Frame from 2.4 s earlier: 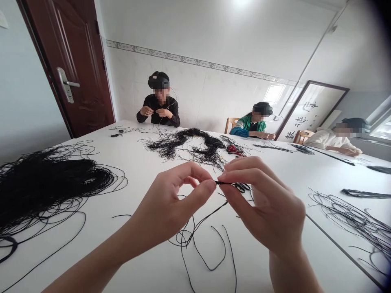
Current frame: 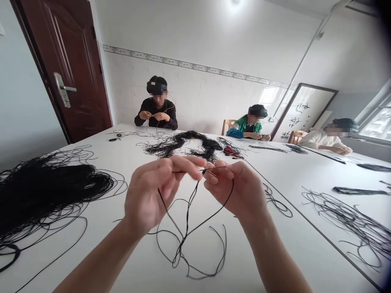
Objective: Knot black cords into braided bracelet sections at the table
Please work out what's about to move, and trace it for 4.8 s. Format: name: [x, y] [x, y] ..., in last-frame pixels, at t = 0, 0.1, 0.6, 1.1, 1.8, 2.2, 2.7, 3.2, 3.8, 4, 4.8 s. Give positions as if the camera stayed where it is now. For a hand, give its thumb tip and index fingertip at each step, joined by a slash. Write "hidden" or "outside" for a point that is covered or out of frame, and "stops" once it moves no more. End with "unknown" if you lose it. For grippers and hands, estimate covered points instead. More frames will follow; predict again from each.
black cord with a short braided section: [203, 173] [202, 174] [183, 196] [187, 217] [199, 193] [223, 164] [223, 185] [219, 183] [220, 183] [219, 183] [219, 186]
left hand: [178, 161]/[169, 202] [166, 143]/[167, 167] [160, 172]/[156, 176] [182, 160]/[188, 176] [173, 137]/[185, 191] unknown
right hand: [225, 167]/[233, 177] [222, 164]/[231, 172] [208, 172]/[208, 194] [199, 228]/[201, 220] [194, 180]/[194, 181] [224, 166]/[228, 170] [225, 184]/[227, 184] [224, 183]/[226, 184] [226, 182]/[226, 183] [223, 184]/[225, 185] [227, 185]/[228, 193]

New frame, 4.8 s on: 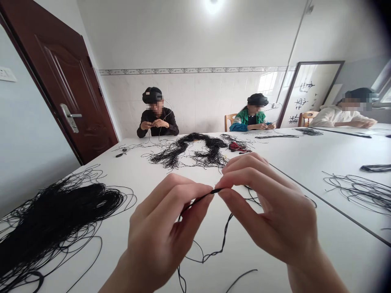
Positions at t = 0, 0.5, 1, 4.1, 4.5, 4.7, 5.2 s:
black cord with a short braided section: [214, 191] [211, 185] [208, 179] [197, 85] [190, 128] [178, 200] [189, 180]
left hand: [202, 196]/[214, 198] [197, 185]/[204, 195] [199, 177]/[205, 190] [184, 233]/[188, 230] [183, 275]/[186, 264] [167, 176]/[188, 175] [185, 179]/[193, 177]
right hand: [223, 189]/[223, 198] [220, 185]/[219, 188] [216, 175]/[214, 181] unknown

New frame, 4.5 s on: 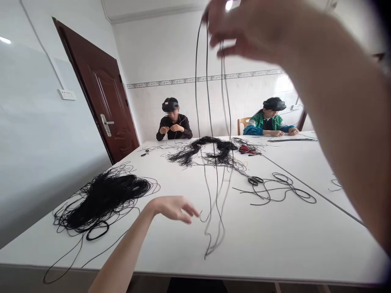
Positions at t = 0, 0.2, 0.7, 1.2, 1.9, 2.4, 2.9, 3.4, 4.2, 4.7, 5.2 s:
black cord with a short braided section: [202, 133] [197, 160] [201, 161] [196, 161] [194, 160] [194, 157] [191, 155] [198, 157] [198, 158] stops
left hand: [197, 214]/[198, 213] [190, 156]/[200, 159] [199, 161]/[203, 158] [194, 161]/[195, 163] [191, 160]/[194, 163] [192, 157]/[194, 160] [189, 153]/[190, 156] [197, 158]/[198, 159] [198, 158]/[198, 162] [199, 159]/[199, 162] [197, 159]/[197, 165]

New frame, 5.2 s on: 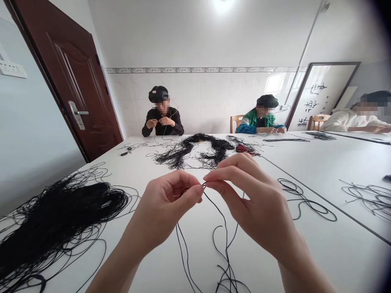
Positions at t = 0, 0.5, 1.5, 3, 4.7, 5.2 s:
black cord with a short braided section: [203, 186] [206, 183] [206, 178] [201, 174] [159, 168] [197, 172]
left hand: [202, 184]/[202, 195] [204, 182]/[200, 195] [200, 176]/[200, 182] [199, 173]/[199, 178] [160, 157]/[159, 162] [196, 173]/[193, 182]
right hand: [214, 177]/[209, 181] [220, 180]/[215, 184] [205, 175]/[202, 184] [214, 175]/[209, 177] [312, 183]/[294, 214] [206, 170]/[206, 175]

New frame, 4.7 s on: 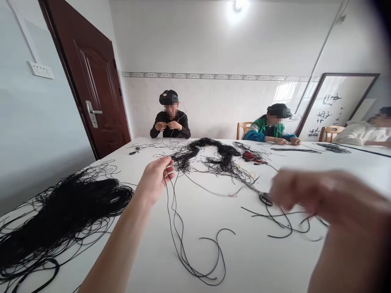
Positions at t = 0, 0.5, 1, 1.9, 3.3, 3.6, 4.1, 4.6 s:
black cord with a short braided section: [173, 167] [208, 173] [202, 171] [201, 170] [226, 194] [213, 177] [199, 171] [198, 172]
left hand: [173, 157]/[171, 162] [208, 174]/[204, 182] [200, 165]/[199, 173] [202, 166]/[200, 174] [223, 196]/[222, 200] [215, 174]/[218, 187] [201, 164]/[206, 173] [199, 166]/[207, 176]
right hand: [323, 189]/[304, 219] [217, 172]/[216, 177] [207, 184]/[208, 186] [199, 191]/[195, 192] [236, 164]/[237, 172] [235, 165]/[241, 158] [204, 180]/[207, 181] [204, 181]/[207, 189]

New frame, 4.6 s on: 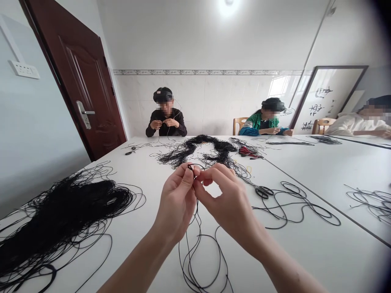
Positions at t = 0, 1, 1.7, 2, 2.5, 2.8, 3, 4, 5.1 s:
black cord with a short braided section: [191, 170] [206, 173] [208, 175] [202, 179] [215, 179] [214, 182] [213, 182] [205, 168] [206, 169]
left hand: [193, 164]/[200, 174] [204, 172]/[206, 168] [207, 174]/[205, 184] [202, 173]/[204, 181] [200, 168]/[214, 173] [217, 185]/[221, 195] [216, 184]/[218, 197] [203, 171]/[210, 181] [208, 175]/[210, 191]
right hand: [199, 179]/[201, 187] [215, 171]/[214, 177] [220, 166]/[220, 175] [221, 159]/[212, 164] [216, 176]/[214, 181] [217, 181]/[213, 187] [218, 180]/[210, 176] [202, 198]/[201, 204] [203, 188]/[205, 191]

